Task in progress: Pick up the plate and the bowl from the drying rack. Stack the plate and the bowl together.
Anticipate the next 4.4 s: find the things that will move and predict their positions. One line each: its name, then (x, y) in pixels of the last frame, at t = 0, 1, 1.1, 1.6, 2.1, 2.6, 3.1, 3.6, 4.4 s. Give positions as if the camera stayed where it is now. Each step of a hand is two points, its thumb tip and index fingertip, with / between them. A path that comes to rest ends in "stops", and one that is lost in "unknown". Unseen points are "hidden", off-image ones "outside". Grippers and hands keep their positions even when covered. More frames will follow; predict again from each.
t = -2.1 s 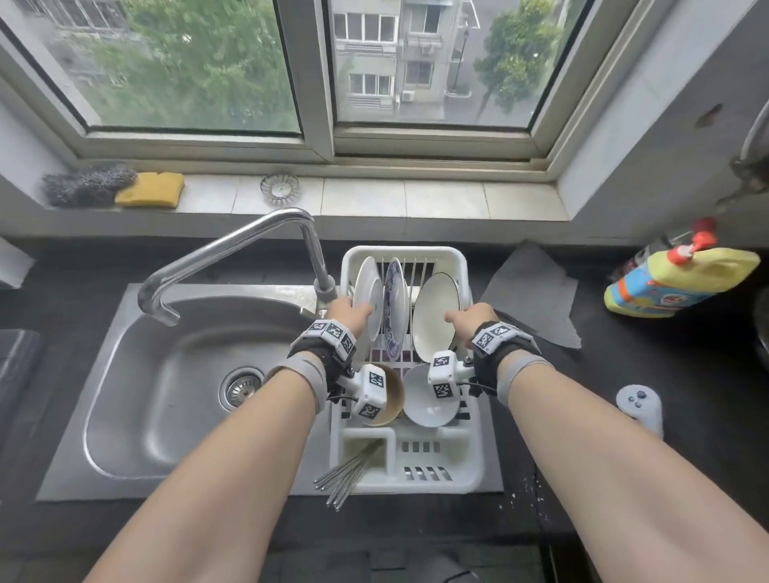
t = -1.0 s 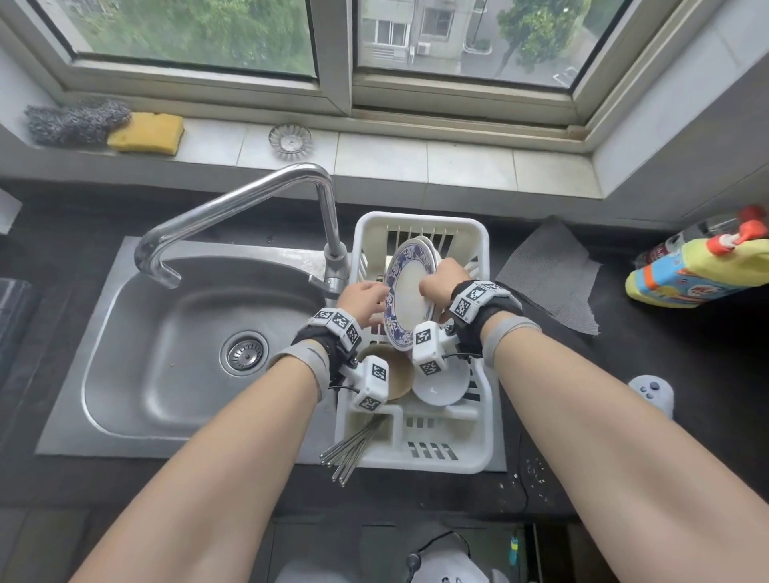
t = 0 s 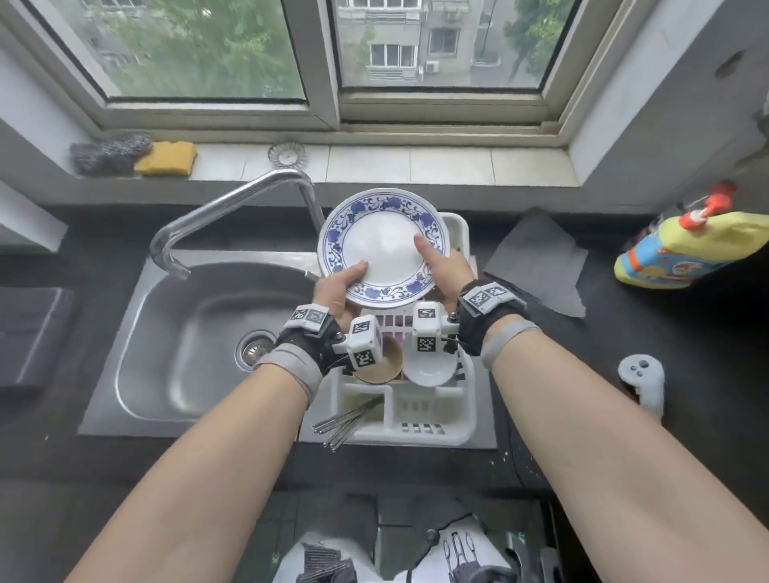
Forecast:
cream plate with dark rim: hidden (342, 275) (354, 263) (405, 249) (401, 253) (327, 299) (322, 315) (342, 300) (345, 304)
blue floral patterned plate: (383, 246) (468, 258) (482, 262) (469, 247) (423, 288) (356, 338) (344, 361) (365, 343) (365, 350)
brown bowl: (379, 362) (379, 362) (379, 362) (379, 362) (379, 362) (379, 362) (379, 363) (417, 349) (412, 359)
left hand: (377, 272)/(373, 275) (311, 275)/(303, 293) (321, 262)/(325, 280) (364, 246)/(369, 266) (377, 277)/(374, 278) (316, 322)/(315, 330) (307, 333)/(301, 335) (327, 319)/(320, 316) (327, 320)/(325, 322)
right hand: (410, 236)/(412, 248) (500, 248)/(497, 251) (512, 253)/(514, 257) (471, 253)/(471, 261) (442, 248)/(431, 256) (395, 285)/(383, 310) (392, 377)/(399, 371) (439, 361)/(444, 364) (440, 344)/(439, 346)

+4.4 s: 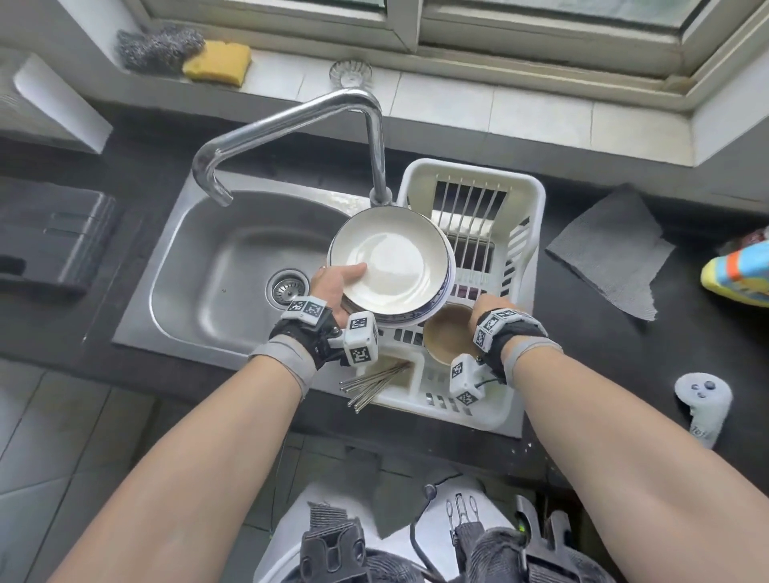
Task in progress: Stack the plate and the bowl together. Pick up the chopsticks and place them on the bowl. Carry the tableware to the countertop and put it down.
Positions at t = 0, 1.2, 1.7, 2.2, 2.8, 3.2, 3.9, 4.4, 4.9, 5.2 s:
cream plate with dark rim: (389, 261) (375, 292) (339, 309) (314, 346) (294, 363) (301, 352) (361, 352) (510, 442) outside outside
blue floral patterned plate: (402, 314) (391, 335) (385, 339) (372, 354) (354, 365) (361, 360) (415, 380) (532, 514) outside outside
brown bowl: (451, 333) (391, 269) (339, 278) (302, 317) (278, 333) (285, 324) (359, 327) (550, 435) outside outside
bunch of metal chopsticks: (374, 383) (374, 383) (374, 383) (374, 383) (373, 379) (388, 373) (514, 330) (673, 472) outside outside
left hand: (367, 275)/(364, 276) (355, 287)/(354, 290) (310, 318)/(316, 314) (282, 357)/(275, 371) (261, 377)/(258, 388) (265, 367)/(261, 383) (330, 370)/(329, 371) (462, 406)/(464, 425) outside outside
right hand: (484, 322)/(482, 324) (417, 283)/(417, 310) (410, 248)/(400, 279) (401, 376)/(385, 361) (382, 378)/(383, 376) (381, 376)/(398, 374) (510, 325)/(506, 333) (645, 477)/(626, 486) outside outside

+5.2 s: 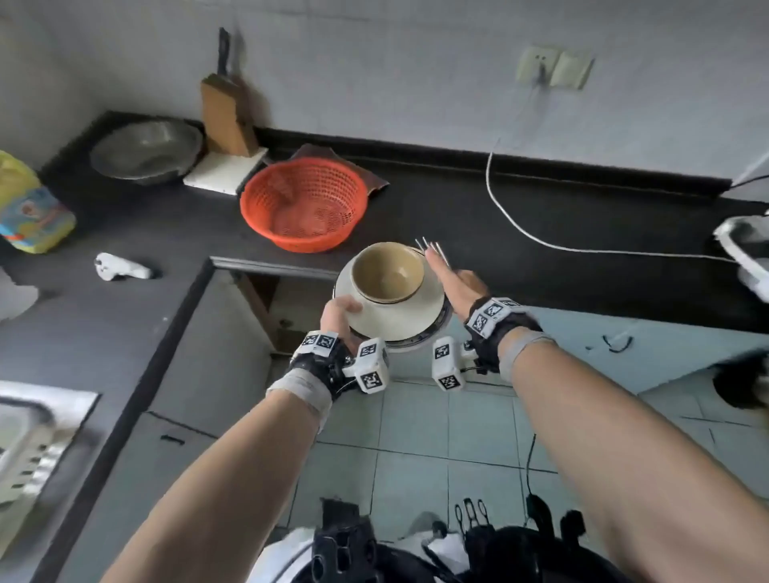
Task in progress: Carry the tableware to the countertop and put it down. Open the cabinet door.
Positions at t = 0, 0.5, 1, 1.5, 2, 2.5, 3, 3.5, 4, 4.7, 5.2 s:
cream plate with dark rim: (389, 307) (575, 284) (636, 270) (641, 271) (643, 274) (635, 274) stops
blue floral patterned plate: (417, 337) (585, 317) (634, 301) (635, 297) (644, 300) (638, 303) (647, 294) stops
brown bowl: (388, 273) (578, 259) (645, 253) (640, 259) (632, 263) (626, 266) (635, 258) stops
bunch of metal chopsticks: (434, 255) (630, 259) (690, 261) (674, 263) (656, 254) (658, 252) (636, 264) (632, 264) (639, 261) (650, 268) (650, 268)
left hand: (359, 311)/(363, 318) (544, 277)/(542, 284) (618, 252)/(619, 258) (648, 231)/(618, 261) (629, 241)/(593, 274) (618, 244)/(592, 269) (626, 240)/(611, 256) (610, 249)/(601, 255) (609, 248)/(605, 254) (630, 249)/(635, 253) (623, 312)/(624, 315)
right hand: (429, 248)/(433, 291) (630, 241)/(610, 291) (692, 238)/(672, 285) (674, 247)/(668, 282) (669, 238)/(661, 271) (676, 244)/(669, 262) (653, 254)/(648, 260) (649, 251)/(644, 252) (658, 239)/(659, 250) (695, 252)/(690, 259) (681, 324)/(675, 329)

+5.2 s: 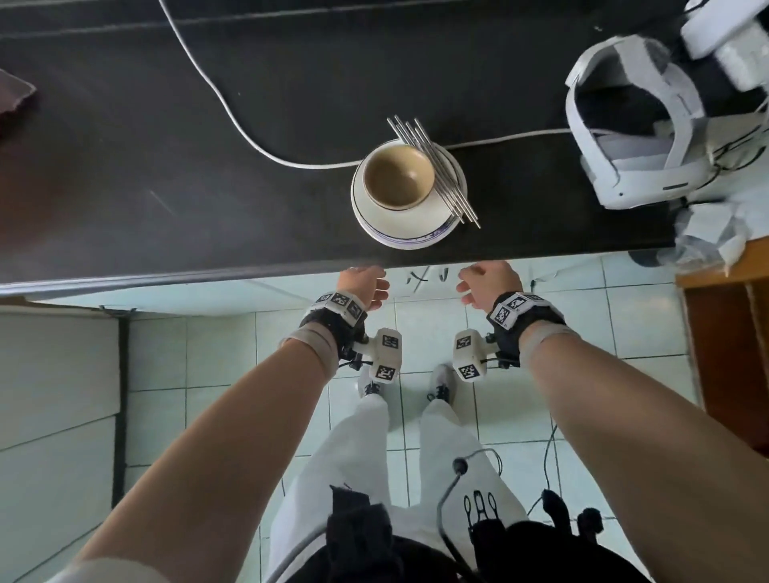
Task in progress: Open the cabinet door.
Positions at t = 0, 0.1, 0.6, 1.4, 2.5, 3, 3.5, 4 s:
pale blue cabinet door: (529, 269) (529, 269) (507, 270) (592, 332) (588, 303) stops
pale blue cabinet door: (318, 286) (318, 286) (318, 286) (318, 286) (339, 287) (306, 322) (266, 348) (255, 357)
left hand: (380, 274)/(383, 276) (386, 281)/(391, 284) (419, 272)/(420, 274) (562, 387)/(570, 410) (357, 286)/(360, 296) (367, 368)/(352, 363) (260, 433)/(264, 416) (246, 429)/(243, 417)
right hand: (466, 273)/(459, 282) (457, 282)/(454, 289) (446, 300)/(442, 287) (607, 396)/(602, 402) (421, 288)/(432, 263) (426, 385)/(397, 385) (350, 402)/(333, 396) (356, 393)/(335, 388)

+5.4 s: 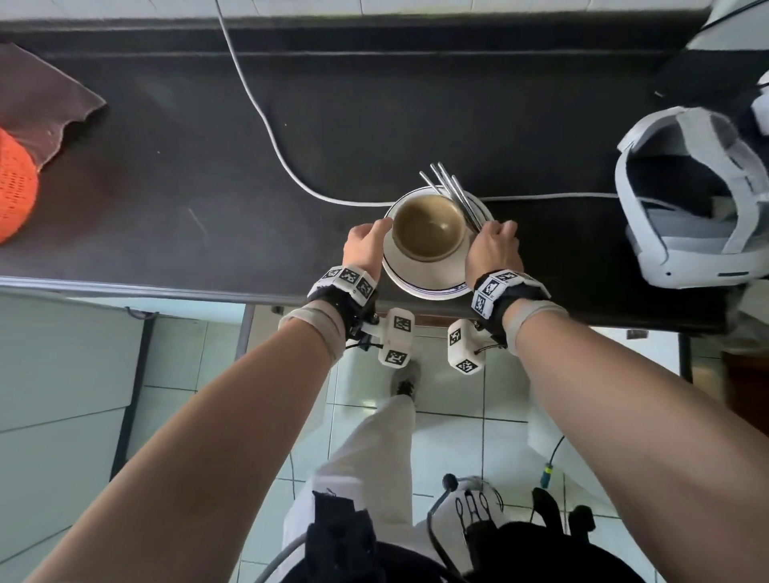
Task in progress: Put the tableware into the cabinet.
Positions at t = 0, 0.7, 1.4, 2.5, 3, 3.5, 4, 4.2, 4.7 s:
bunch of metal chopsticks: (460, 202) (467, 223) (494, 321) (511, 330) (502, 319) (490, 308) (481, 307) stops
left hand: (391, 215)/(392, 238) (460, 145)/(473, 182) (491, 257)/(503, 307) (447, 308)/(450, 308) (440, 293)/(447, 300) (440, 286)/(446, 297) (439, 285)/(447, 293) (444, 297)/(454, 309) (450, 339)/(457, 353)
right hand: (484, 244)/(491, 233) (481, 247)/(482, 253) (483, 336)/(487, 350) (498, 320)/(491, 326) (493, 309)/(486, 313) (480, 303)/(492, 301) (485, 313)/(499, 301) (485, 325)/(501, 313) (492, 370)/(500, 355)

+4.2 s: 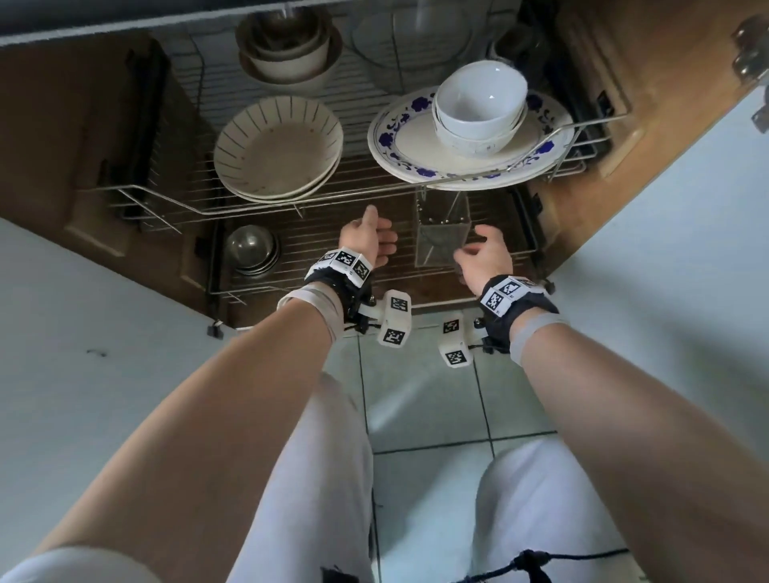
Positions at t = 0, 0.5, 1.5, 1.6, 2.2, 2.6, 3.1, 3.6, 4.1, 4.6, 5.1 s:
cream plate with dark rim: outside outside outside outside outside (127, 294) (260, 224) (274, 171) (285, 155) (276, 154) (283, 156)
blue floral patterned plate: hidden hidden outside outside hidden (132, 493) (282, 280) (286, 200) (294, 183) (285, 179) (290, 178)
brown bowl: outside outside outside outside hidden (20, 243) (231, 197) (251, 129) (265, 117) (260, 114) (267, 119)
white bowl: hidden outside hidden hidden hidden hidden (253, 245) (267, 171) (278, 155) (273, 154) (280, 159)
left hand: (372, 209)/(392, 227) (336, 134)/(362, 167) outside outside unknown
right hand: (454, 251)/(476, 229) (481, 203)/(491, 182) outside outside unknown

